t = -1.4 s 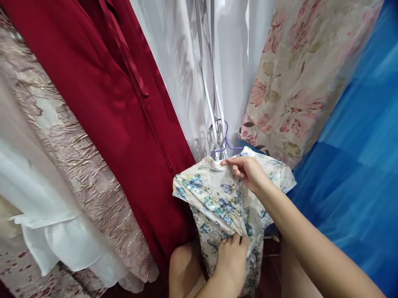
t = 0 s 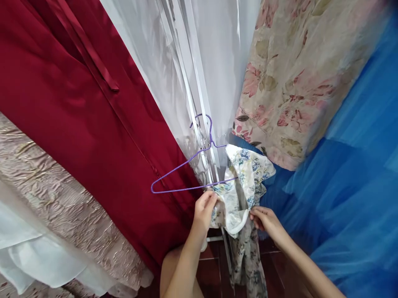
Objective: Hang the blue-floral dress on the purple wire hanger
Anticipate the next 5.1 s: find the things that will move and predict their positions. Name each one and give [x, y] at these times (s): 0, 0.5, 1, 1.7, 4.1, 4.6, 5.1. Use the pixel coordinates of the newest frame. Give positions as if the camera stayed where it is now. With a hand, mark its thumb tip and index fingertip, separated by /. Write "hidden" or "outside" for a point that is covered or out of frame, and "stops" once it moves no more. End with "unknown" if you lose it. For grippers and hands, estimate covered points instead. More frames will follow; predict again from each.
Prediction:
blue-floral white dress: [241, 203] [256, 221] [260, 255] [199, 210] hidden hidden [199, 227]
purple wire hanger: [208, 161] [208, 161] [208, 161] [208, 161] hidden hidden [196, 160]
left hand: [218, 194]/[218, 199] [245, 210]/[249, 216] [226, 258]/[228, 256] [156, 180]/[164, 173] unknown
right hand: [250, 210]/[252, 220] [247, 243]/[240, 229] [259, 212]/[263, 212] [232, 191]/[218, 184] outside/[215, 259] unknown

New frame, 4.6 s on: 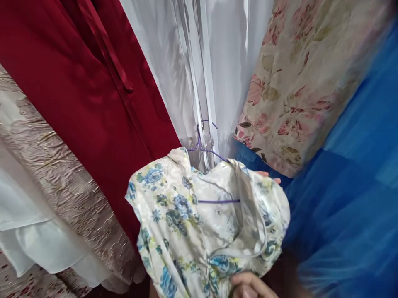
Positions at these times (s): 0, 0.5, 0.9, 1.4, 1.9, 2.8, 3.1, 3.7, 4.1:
blue-floral white dress: hidden [196, 225] [198, 217] [204, 210] [198, 213] [216, 204] [230, 228] [257, 247] [225, 233]

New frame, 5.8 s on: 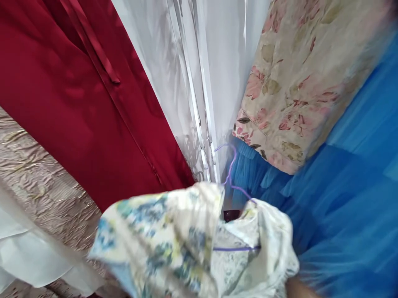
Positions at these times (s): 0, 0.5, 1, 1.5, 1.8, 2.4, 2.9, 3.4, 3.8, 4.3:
blue-floral white dress: hidden hidden [213, 215] [213, 208] [217, 206] [226, 223] [222, 202] [239, 211] [260, 225] [266, 269]

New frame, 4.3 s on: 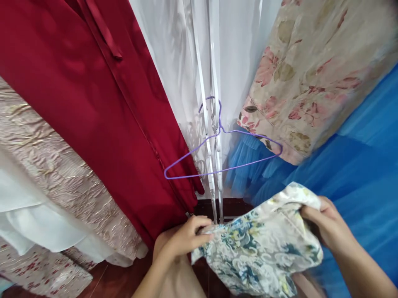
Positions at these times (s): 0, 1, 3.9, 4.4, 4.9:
blue-floral white dress: [261, 247] [215, 199] hidden hidden [204, 204]
purple wire hanger: [223, 147] [223, 147] hidden hidden [203, 144]
left hand: [212, 237]/[214, 236] [166, 157]/[174, 157] unknown
right hand: [295, 210]/[301, 220] [253, 187]/[247, 189] unknown

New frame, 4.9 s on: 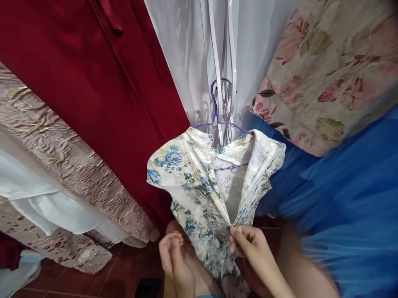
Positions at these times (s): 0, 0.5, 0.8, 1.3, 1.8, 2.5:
blue-floral white dress: [215, 195] [218, 181] [219, 187] [226, 190] [236, 179] [251, 249]
right hand: [229, 227]/[231, 246] [234, 180]/[230, 193] [223, 144]/[218, 156] [223, 161]/[223, 175] [232, 194]/[236, 209] [280, 220]/[264, 243]

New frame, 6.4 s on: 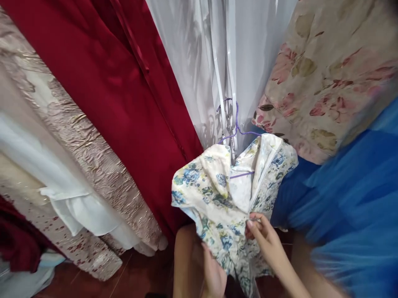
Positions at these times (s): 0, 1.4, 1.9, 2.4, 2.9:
blue-floral white dress: [231, 203] [246, 183] [229, 187] [246, 192] [248, 180]
purple wire hanger: [238, 139] [239, 131] stops
left hand: [221, 236]/[221, 223] [241, 233]/[244, 240] [248, 249]/[253, 253] [240, 149]/[239, 156] [233, 146]/[233, 154]
right hand: [249, 221]/[248, 218] [242, 197]/[242, 210] [248, 147]/[244, 158] [245, 157]/[246, 170] [239, 156]/[240, 168]

